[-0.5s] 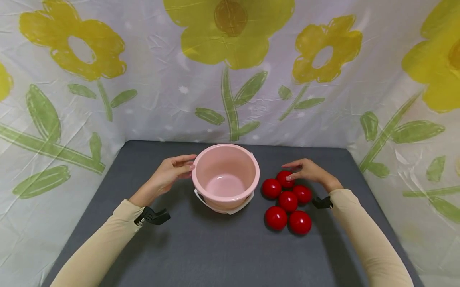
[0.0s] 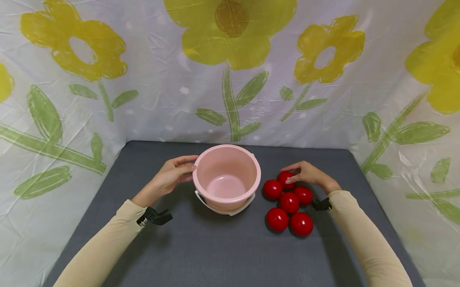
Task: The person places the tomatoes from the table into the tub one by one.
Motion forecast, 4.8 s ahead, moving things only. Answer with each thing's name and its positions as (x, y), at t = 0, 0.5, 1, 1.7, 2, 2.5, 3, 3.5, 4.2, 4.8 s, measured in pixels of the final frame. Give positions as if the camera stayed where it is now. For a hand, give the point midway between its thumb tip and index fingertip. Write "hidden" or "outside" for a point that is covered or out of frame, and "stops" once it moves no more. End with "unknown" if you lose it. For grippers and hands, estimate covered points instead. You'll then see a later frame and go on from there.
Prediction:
red tomato: (286, 180) (288, 177) (288, 151) (251, 141) (237, 143) (222, 152) (217, 163) (215, 170) (213, 177) (239, 183)
right hand: (279, 176) (281, 171) (281, 146) (245, 135) (231, 137) (216, 146) (210, 157) (207, 165) (205, 173) (207, 167)

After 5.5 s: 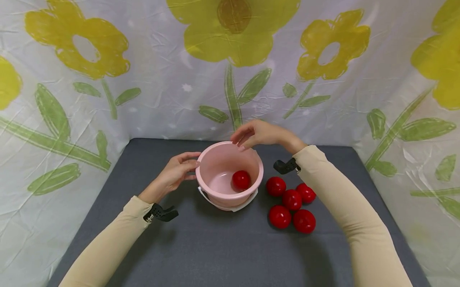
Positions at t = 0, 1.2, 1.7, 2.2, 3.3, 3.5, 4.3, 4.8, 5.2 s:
red tomato: (276, 187) (276, 187) (275, 186) (275, 187) (278, 166) (278, 158) (258, 145) (235, 152) (221, 160)
right hand: (232, 145) (269, 170) (269, 179) (268, 181) (271, 161) (272, 153) (252, 139) (229, 145) (216, 153)

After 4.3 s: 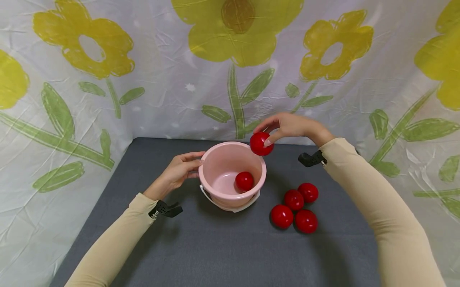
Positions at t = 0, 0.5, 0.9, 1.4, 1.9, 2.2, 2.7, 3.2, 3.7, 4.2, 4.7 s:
red tomato: (262, 143) (239, 150) (225, 158) (220, 167) (226, 187) stops
right hand: (255, 138) (231, 144) (219, 152) (212, 162) (213, 163) (217, 160) (234, 144) (264, 145) (290, 155) (302, 172) (301, 185)

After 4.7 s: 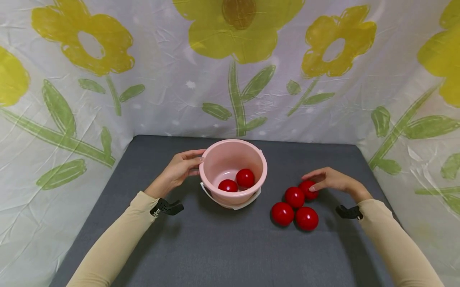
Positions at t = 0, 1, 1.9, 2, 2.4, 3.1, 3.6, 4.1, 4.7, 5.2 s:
red tomato: (308, 190) (310, 176) (287, 141) (283, 139) (262, 135) (230, 145) (223, 156) (221, 162) (221, 167) (224, 176)
right hand: (301, 183) (302, 172) (280, 136) (275, 134) (255, 130) (220, 140) (213, 152) (212, 159) (212, 160) (216, 154)

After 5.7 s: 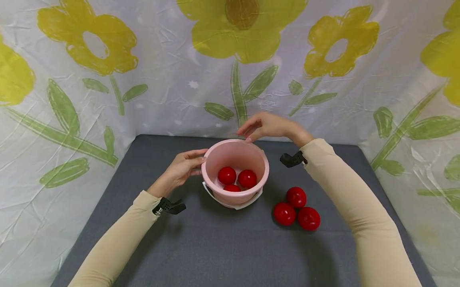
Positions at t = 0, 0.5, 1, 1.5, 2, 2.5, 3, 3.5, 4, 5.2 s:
red tomato: (296, 198) (296, 198) (296, 198) (296, 198) (297, 198) (296, 196) (299, 183) (298, 161) (282, 149) (232, 157)
right hand: (238, 138) (267, 143) (285, 157) (290, 179) (289, 190) (289, 192) (291, 177) (290, 155) (274, 143) (224, 150)

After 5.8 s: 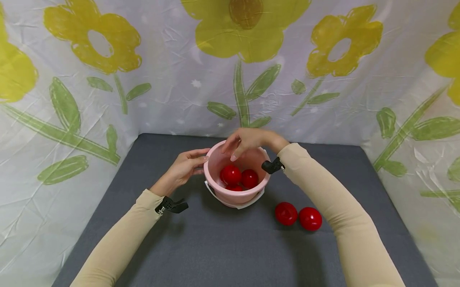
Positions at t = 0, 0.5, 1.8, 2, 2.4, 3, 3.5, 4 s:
red tomato: (286, 214) (286, 214) (286, 214) (286, 214) (287, 212) (287, 212) (289, 189) (291, 163)
right hand: (223, 155) (228, 151) (281, 179) (280, 193) (279, 203) (280, 206) (283, 184) (284, 159)

